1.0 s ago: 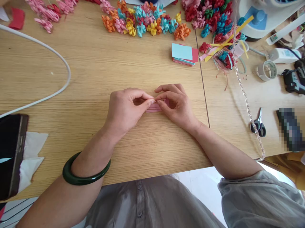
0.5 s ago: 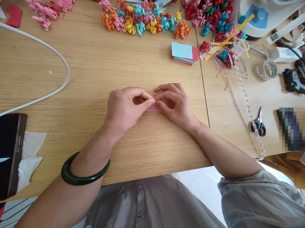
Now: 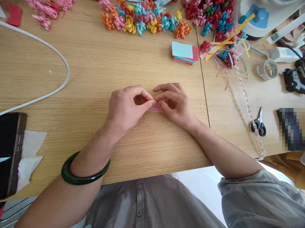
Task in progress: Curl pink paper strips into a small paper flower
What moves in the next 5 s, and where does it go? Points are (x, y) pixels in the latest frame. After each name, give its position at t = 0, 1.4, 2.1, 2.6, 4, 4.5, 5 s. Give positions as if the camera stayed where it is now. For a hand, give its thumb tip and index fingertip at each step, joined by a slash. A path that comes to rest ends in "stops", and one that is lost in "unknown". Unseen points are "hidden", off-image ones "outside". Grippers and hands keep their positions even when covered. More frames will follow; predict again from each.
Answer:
pink fringed paper piece: (155, 107) (145, 105) (156, 103) (162, 104) (160, 102) (157, 101) (151, 97)
left hand: (153, 100)/(152, 102) (162, 102)/(153, 82) (162, 98)/(159, 86) (166, 97)/(166, 105) (159, 95)/(158, 105) (157, 97)/(158, 101) (156, 94)/(157, 96)
right hand: (159, 101)/(153, 103) (149, 109)/(143, 108) (161, 90)/(161, 98) (161, 91)/(162, 99) (159, 93)/(156, 92) (159, 91)/(160, 97) (158, 91)/(160, 96)

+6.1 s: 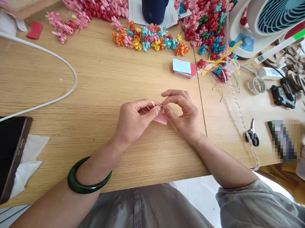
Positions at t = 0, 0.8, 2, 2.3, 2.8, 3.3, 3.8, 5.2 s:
left hand: (162, 106)/(164, 109) (160, 102)/(160, 105) (154, 105)/(157, 108) (154, 105)/(157, 109) (156, 107)/(155, 108) (155, 105)/(157, 108) (158, 109)/(155, 110) (162, 107)/(160, 101)
right hand: (161, 105)/(162, 107) (156, 106)/(157, 108) (158, 108)/(159, 111) (158, 108)/(158, 111) (158, 109)/(156, 110) (158, 108)/(158, 111) (158, 111)/(154, 113) (157, 107)/(157, 111)

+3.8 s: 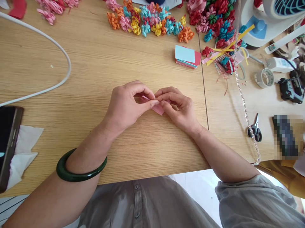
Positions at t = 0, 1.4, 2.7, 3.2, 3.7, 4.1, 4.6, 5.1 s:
pink fringed paper piece: (157, 107) (159, 107) (159, 102) (163, 99) (161, 98) (159, 99) (153, 100) (157, 96)
left hand: (158, 101)/(155, 101) (163, 98)/(161, 91) (163, 95)/(163, 103) (161, 93)/(159, 94) (159, 95)/(157, 93) (162, 97)/(156, 95) (163, 100)/(159, 84) (158, 91)/(156, 80)
right hand: (158, 102)/(155, 105) (157, 97)/(157, 102) (162, 95)/(160, 96) (162, 90)/(162, 91) (159, 97)/(158, 100) (157, 97)/(159, 104) (154, 102)/(156, 104) (161, 91)/(159, 100)

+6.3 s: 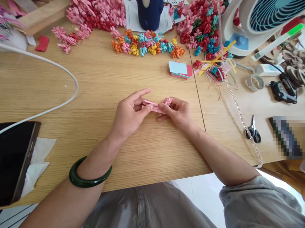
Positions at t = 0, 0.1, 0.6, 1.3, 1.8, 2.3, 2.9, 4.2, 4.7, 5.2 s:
left hand: (154, 105)/(151, 89) (153, 104)/(151, 89) (152, 101)/(153, 102) (152, 99)/(154, 97) (154, 103)/(156, 106) (154, 100)/(156, 106) (154, 98)/(153, 105) (153, 104)/(154, 105) (152, 100)/(154, 104) (152, 104)/(153, 107)
right hand: (157, 104)/(161, 108) (158, 102)/(163, 107) (156, 100)/(161, 106) (158, 103)/(160, 107) (152, 105)/(156, 108) (151, 100)/(155, 107) (149, 97)/(155, 106) (151, 101)/(156, 107) (152, 104)/(156, 107) (151, 105)/(156, 108)

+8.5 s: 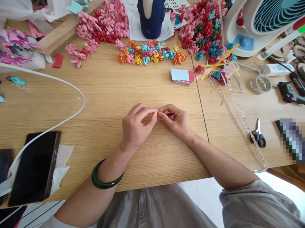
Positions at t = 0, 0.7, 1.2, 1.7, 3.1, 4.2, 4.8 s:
pink fringed paper piece: (162, 117) (161, 115) (159, 118) (161, 117) (158, 117) (158, 122) (156, 120)
left hand: (155, 112)/(158, 113) (158, 112)/(159, 112) (155, 113)/(157, 116) (157, 112)/(159, 113) (153, 107)/(154, 107) (156, 115)/(155, 115) (157, 116)/(158, 112)

